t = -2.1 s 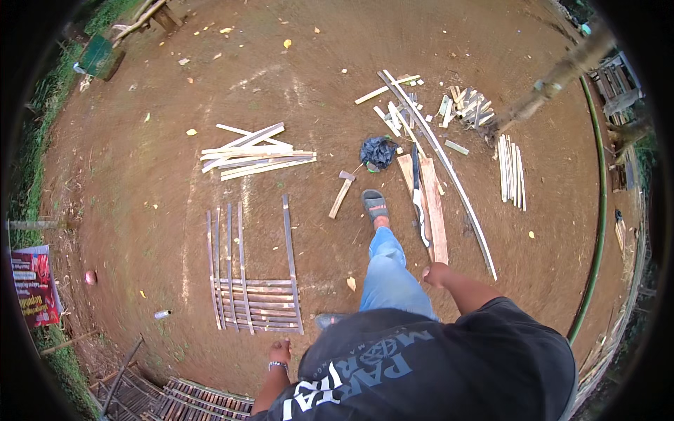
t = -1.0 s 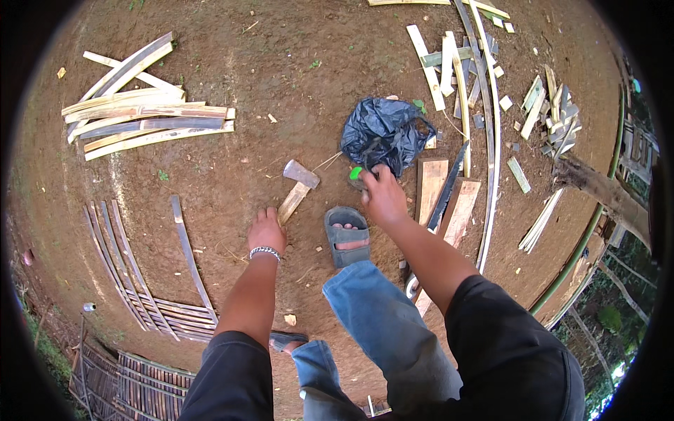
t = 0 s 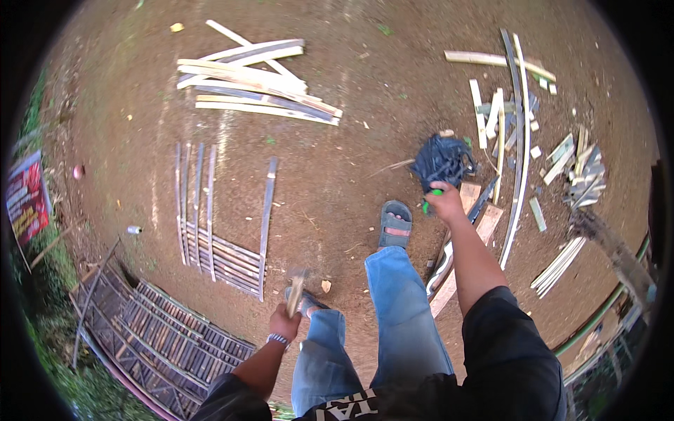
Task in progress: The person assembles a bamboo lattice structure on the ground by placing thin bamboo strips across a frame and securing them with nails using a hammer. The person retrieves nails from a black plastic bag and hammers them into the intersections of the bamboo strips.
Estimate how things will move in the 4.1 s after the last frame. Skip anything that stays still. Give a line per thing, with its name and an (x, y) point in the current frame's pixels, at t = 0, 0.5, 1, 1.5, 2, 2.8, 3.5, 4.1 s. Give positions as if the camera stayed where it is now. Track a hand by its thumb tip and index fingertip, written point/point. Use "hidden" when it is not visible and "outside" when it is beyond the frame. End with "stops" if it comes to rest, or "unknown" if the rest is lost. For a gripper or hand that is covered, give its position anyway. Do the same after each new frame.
wooden-handled hatchet hammer: (296, 293) (236, 413) (164, 357) (180, 336) (146, 279) (106, 235) (82, 201) (72, 215)
black plastic bag: (443, 162) (490, 221) (326, 112) (141, 79) (96, 97) (103, 223) (149, 264) (160, 265)
green and grey tape measure: (432, 200) (494, 304) hidden hidden hidden (76, 246) (110, 282) (75, 248)
left hand: (301, 312)/(288, 311) (297, 388)/(299, 391) (215, 333)/(220, 329) (223, 309)/(233, 313) (163, 260)/(174, 266) (159, 236)/(167, 232) (69, 208)/(68, 207) (63, 208)/(66, 205)
right hand: (425, 197)/(431, 187) (501, 255)/(498, 244) (264, 210)/(285, 177) (101, 103)/(112, 89) (74, 121)/(80, 112) (85, 237)/(90, 234) (121, 271)/(126, 272) (79, 236)/(87, 235)

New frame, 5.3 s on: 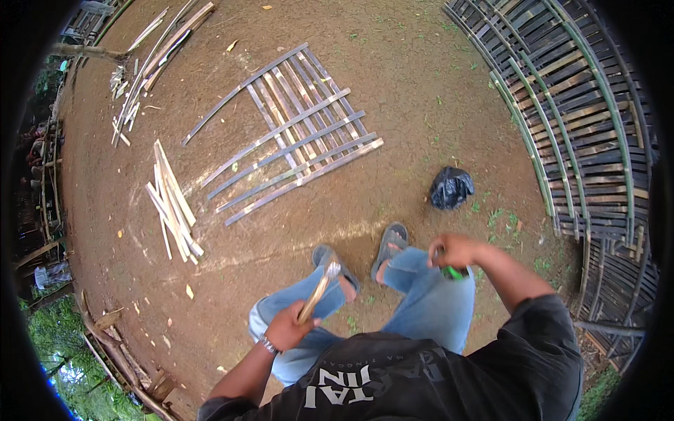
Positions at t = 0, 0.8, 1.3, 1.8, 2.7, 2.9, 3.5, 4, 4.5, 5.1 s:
wooden-handled hatchet hammer: (317, 293) (360, 214) (388, 204) (426, 230) (431, 235) stops
green and grey tape measure: (453, 270) (409, 194) (409, 183) stops
small metal nails: hidden hidden hidden hidden hidden hidden (454, 188) (455, 190) (411, 192) (402, 181)
left hand: (318, 323)/(308, 317) (357, 234)/(350, 226) (386, 224)/(383, 213) (369, 225)/(362, 217) (357, 224)/(350, 218) (351, 219)/(342, 213) (358, 220)/(351, 215) (353, 217)/(346, 212) (409, 197)/(409, 191) (397, 180)/(400, 179)
right hand: (430, 268)/(434, 262) (400, 184)/(411, 175) (388, 223)/(384, 213) (425, 236)/(428, 233) (451, 189)/(450, 189) (451, 189)/(448, 189) (453, 188)/(453, 185) (459, 189)/(458, 188) (418, 187)/(416, 189) (410, 180)/(403, 183)

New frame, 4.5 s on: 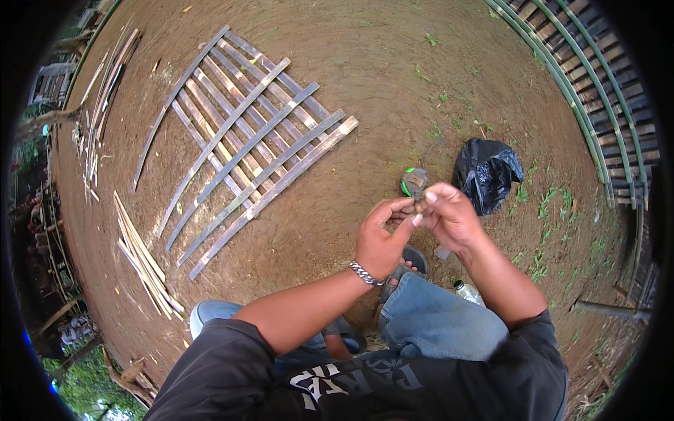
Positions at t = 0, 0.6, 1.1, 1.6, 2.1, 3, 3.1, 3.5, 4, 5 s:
small metal nails: (418, 206) (394, 193) (393, 207) (367, 225) (376, 237) (480, 193) (481, 197) (432, 202) (400, 182) (364, 224)
left hand: (416, 217)/(414, 205) (384, 193)/(390, 188) (388, 202)/(391, 198) (376, 224)/(376, 225) (387, 237)/(385, 237) (484, 199)/(475, 185) (482, 201)/(475, 185) (434, 203)/(434, 197) (397, 184)/(394, 188) (368, 222)/(369, 218)
right hand: (429, 194)/(425, 198) (409, 187)/(397, 194) (401, 203)/(394, 205) (487, 174)/(488, 173) (481, 166)/(482, 166) (506, 187)/(500, 187) (497, 191)/(493, 189) (440, 200)/(431, 196) (400, 181)/(400, 177) (416, 192)/(418, 198)

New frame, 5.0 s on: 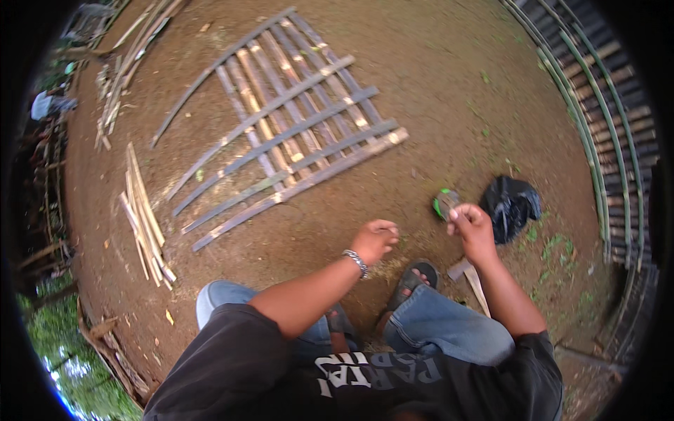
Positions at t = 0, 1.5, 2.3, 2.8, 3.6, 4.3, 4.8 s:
left hand: (397, 231)/(397, 228) (371, 164)/(371, 159) (371, 163)/(372, 156) (373, 163)/(376, 158) (371, 163)/(373, 155) stops
right hand: (451, 213)/(451, 219) (399, 142)/(408, 139) (400, 148)/(396, 132) (402, 149)/(398, 133) (401, 150)/(400, 129) (394, 156)/(404, 140) (388, 151)/(405, 135)

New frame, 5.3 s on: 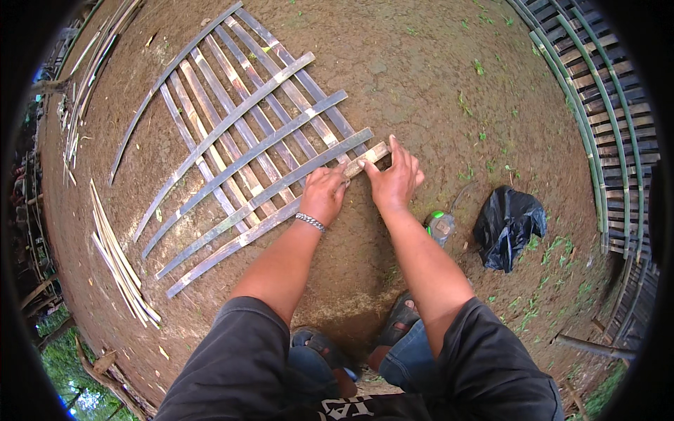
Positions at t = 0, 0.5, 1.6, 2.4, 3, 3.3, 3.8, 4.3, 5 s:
wooden-handled hatchet hammer: hidden hidden hidden hidden hidden hidden (475, 299) (475, 303) (399, 194)
left hand: (343, 186)/(345, 171) (345, 181)/(346, 174) (364, 159)/(363, 157) (360, 159)/(361, 156) (363, 158)/(352, 141) (365, 159)/(357, 147) (360, 154)/(351, 147) (361, 155)/(351, 147) (366, 157)/(362, 147)
right hand: (365, 165)/(393, 139) (365, 164)/(387, 144) (374, 175)/(388, 149) (369, 159)/(370, 154) (369, 157)/(371, 153) (400, 165)/(405, 158) (480, 316)/(488, 305) (480, 329)/(487, 315) (393, 231)/(399, 215)

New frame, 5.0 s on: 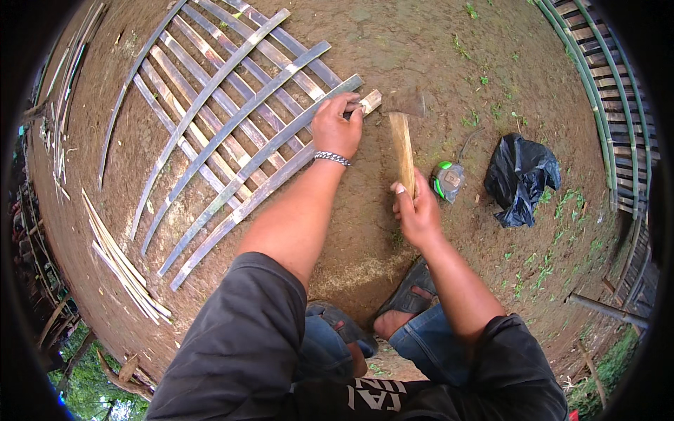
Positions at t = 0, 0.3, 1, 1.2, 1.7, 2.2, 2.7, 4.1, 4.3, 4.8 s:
wooden-handled hatchet hammer: (402, 145) (400, 153) (390, 136) (396, 128) (390, 132) (400, 127) (390, 132) (394, 126) (390, 132) (399, 126)
right hand: (399, 187)/(403, 170) (399, 194)/(405, 176) (400, 175)/(407, 148) (400, 175)/(407, 146) (402, 175)/(409, 146) (403, 173)/(409, 144) stops

